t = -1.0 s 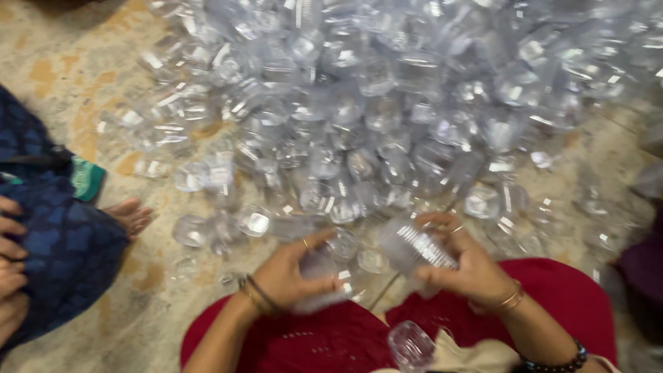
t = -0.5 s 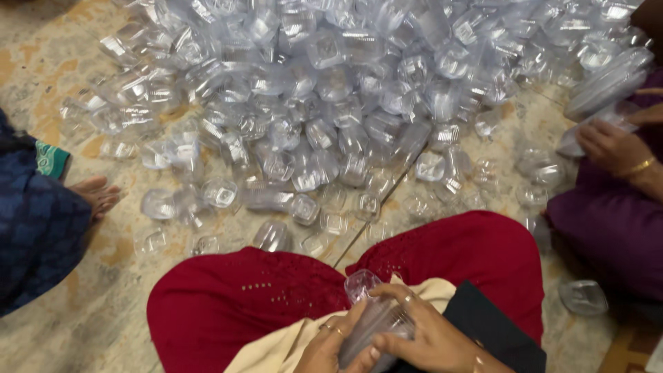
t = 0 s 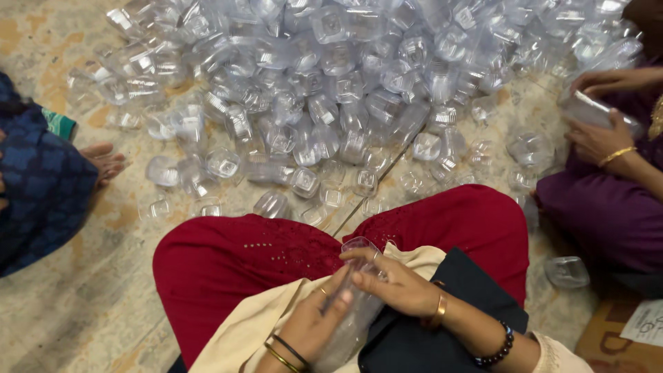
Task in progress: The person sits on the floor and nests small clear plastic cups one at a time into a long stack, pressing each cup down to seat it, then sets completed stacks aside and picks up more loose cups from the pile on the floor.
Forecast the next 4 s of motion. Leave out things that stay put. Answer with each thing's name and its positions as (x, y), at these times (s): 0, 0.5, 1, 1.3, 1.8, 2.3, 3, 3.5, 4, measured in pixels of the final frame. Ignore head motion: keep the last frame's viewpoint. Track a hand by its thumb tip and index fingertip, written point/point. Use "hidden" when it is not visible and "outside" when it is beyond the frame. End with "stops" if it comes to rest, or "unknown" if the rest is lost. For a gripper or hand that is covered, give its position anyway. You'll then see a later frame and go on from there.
long stack of clear plastic cups: (350, 316) (352, 305) (336, 308) (258, 270) (261, 262) (327, 264) (327, 274) (331, 279) (334, 283)
small clear plastic cup: (331, 197) (331, 197) (331, 197) (331, 197) (314, 216) (360, 228) hidden hidden hidden
left hand: (341, 298)/(341, 273) (344, 328)/(333, 283) (329, 344)/(322, 285) (261, 301)/(244, 262) (261, 287)/(245, 256) (329, 296)/(315, 249) (324, 308)/(292, 259) (325, 304)/(298, 266) (319, 310)/(299, 264)
right hand: (358, 273)/(345, 255) (390, 280)/(378, 255) (361, 263)/(354, 224) (342, 206)/(337, 204) (327, 227)/(323, 227) (377, 248)/(358, 240) (385, 280)/(378, 267) (389, 276)/(378, 273) (387, 296)/(383, 287)

